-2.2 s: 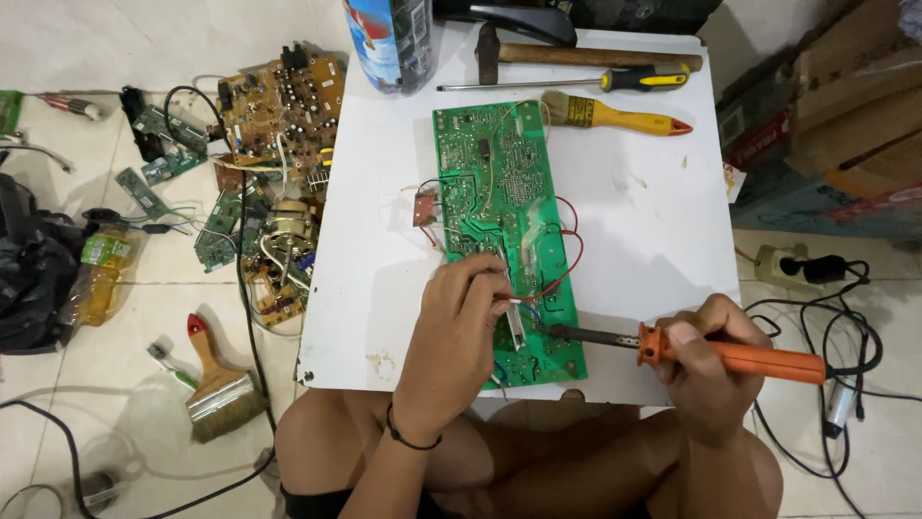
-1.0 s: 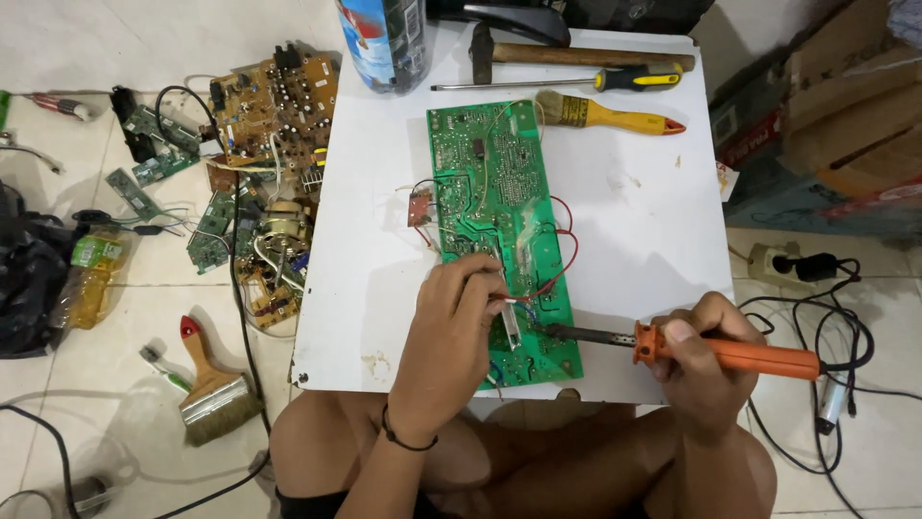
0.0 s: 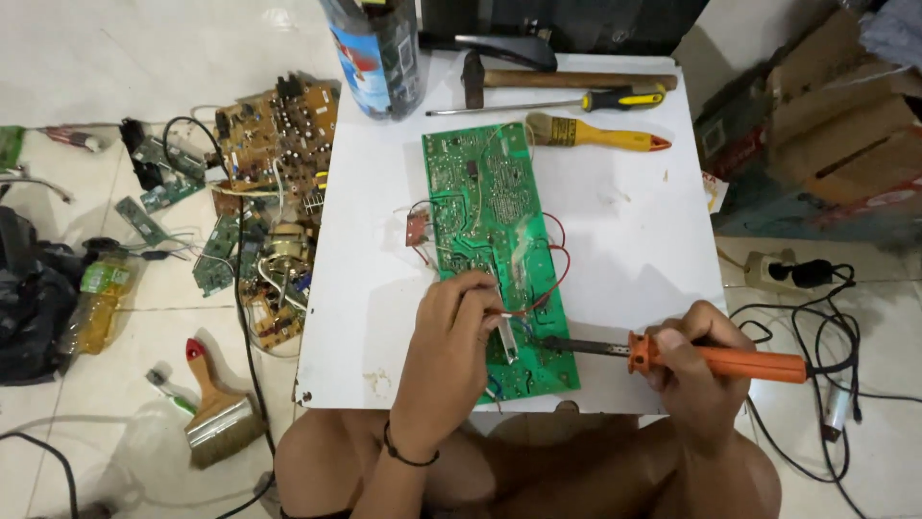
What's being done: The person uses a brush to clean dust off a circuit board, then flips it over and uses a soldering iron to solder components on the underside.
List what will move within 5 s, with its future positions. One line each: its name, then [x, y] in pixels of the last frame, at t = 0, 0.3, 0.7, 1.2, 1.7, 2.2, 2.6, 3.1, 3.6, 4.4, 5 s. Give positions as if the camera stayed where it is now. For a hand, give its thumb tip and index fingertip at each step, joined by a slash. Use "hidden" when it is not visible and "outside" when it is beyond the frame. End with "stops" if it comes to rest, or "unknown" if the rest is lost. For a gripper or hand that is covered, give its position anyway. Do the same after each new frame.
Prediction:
orange-handled soldering iron: [671, 355] [671, 360] [672, 362] [669, 362] [692, 356] [709, 343] [680, 342] [674, 341] stops
left hand: [491, 315]/[499, 314] [489, 316]/[498, 315] [492, 316]/[498, 313] [490, 317]/[499, 314] [524, 327]/[511, 308] [572, 297]/[553, 276] [544, 285]/[527, 294] [545, 294]/[529, 293] stops
right hand: [664, 334]/[688, 366] [665, 335]/[688, 367] [666, 335]/[685, 365] [663, 336]/[677, 367] [685, 329]/[705, 360] [713, 316]/[732, 350] [681, 321]/[702, 348] [671, 320]/[691, 348] stops

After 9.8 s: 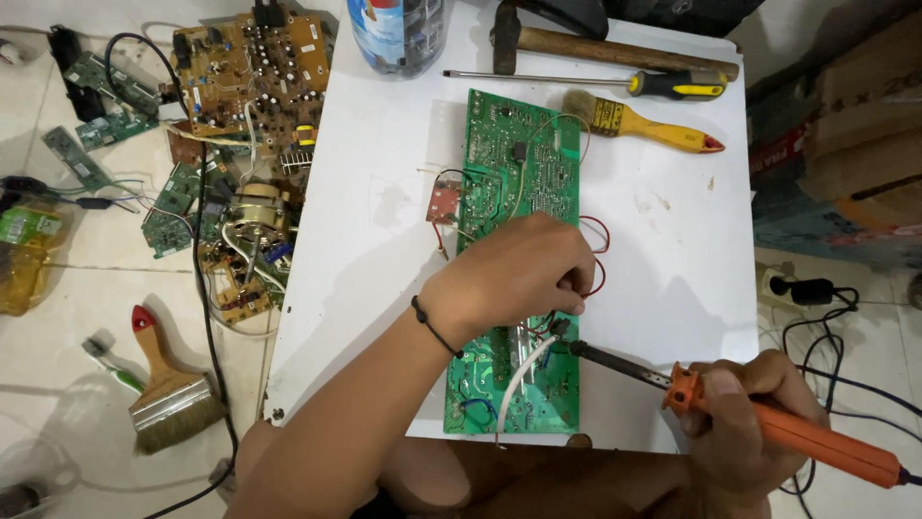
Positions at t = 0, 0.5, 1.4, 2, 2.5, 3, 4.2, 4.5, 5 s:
orange-handled soldering iron: [722, 407] [722, 411] [734, 393] [720, 392] [721, 394] [718, 394] [720, 401] [718, 404] [719, 392]
right hand: [723, 370]/[735, 413] [724, 367]/[732, 422] [719, 358]/[728, 375] [729, 359]/[737, 406] [726, 362]/[736, 404] [728, 360]/[737, 406] [725, 364]/[739, 409] [725, 363]/[733, 415] [724, 362]/[737, 398]

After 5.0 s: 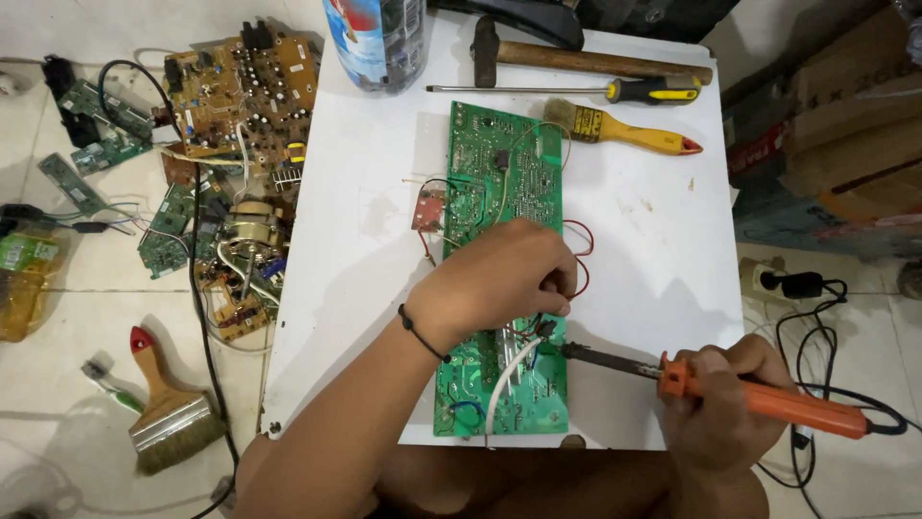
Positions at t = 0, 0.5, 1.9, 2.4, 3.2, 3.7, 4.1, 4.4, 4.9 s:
orange-handled soldering iron: [706, 386] [702, 387] [703, 385] [701, 384] [696, 343] [802, 269] [740, 154] [720, 175] [704, 184]
left hand: [563, 309]/[558, 306] [563, 308]/[558, 306] [562, 307]/[558, 304] [565, 307]/[559, 306] [579, 303]/[575, 298] [504, 155]/[514, 139] [463, 96]/[473, 87] [516, 210]/[484, 203] [497, 208]/[483, 216]
right hand: [709, 357]/[722, 391] [713, 351]/[726, 398] [706, 353]/[724, 396] [705, 350]/[727, 397] [702, 307]/[726, 334] [821, 235]/[825, 282] [757, 118]/[755, 159] [738, 142]/[741, 181] [702, 154]/[723, 180]

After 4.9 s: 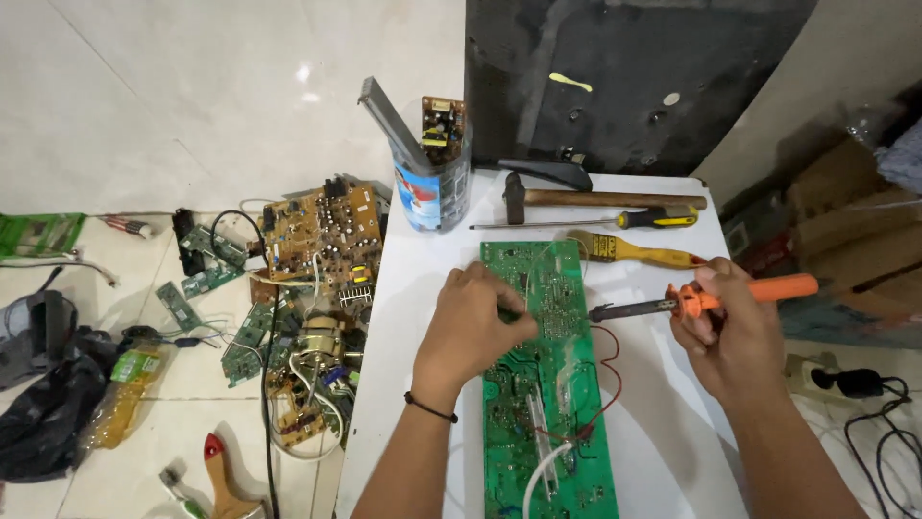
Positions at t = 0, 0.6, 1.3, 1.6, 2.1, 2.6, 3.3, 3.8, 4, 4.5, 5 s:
orange-handled soldering iron: [703, 298] [652, 313] [646, 317] [645, 317] [645, 318] [647, 318] stops
right hand: [697, 275]/[719, 295] [643, 290]/[673, 317] [638, 293]/[668, 318] [637, 293]/[664, 319] [638, 293]/[663, 319] [640, 297]/[669, 322] [643, 296]/[670, 320] [644, 294]/[672, 320] [644, 295]/[672, 320] [641, 295]/[669, 321] [643, 293]/[665, 315]

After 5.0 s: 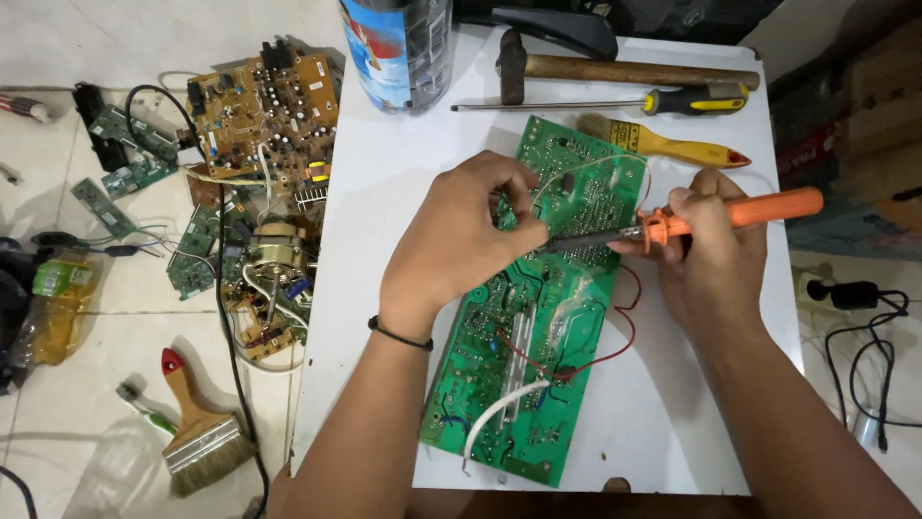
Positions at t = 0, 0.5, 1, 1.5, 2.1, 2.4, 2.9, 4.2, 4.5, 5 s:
long green circuit board with wires: [542, 294] [546, 293] [545, 292] [545, 293] [546, 293] [546, 293] [546, 296] [544, 298] [546, 303] [547, 316]

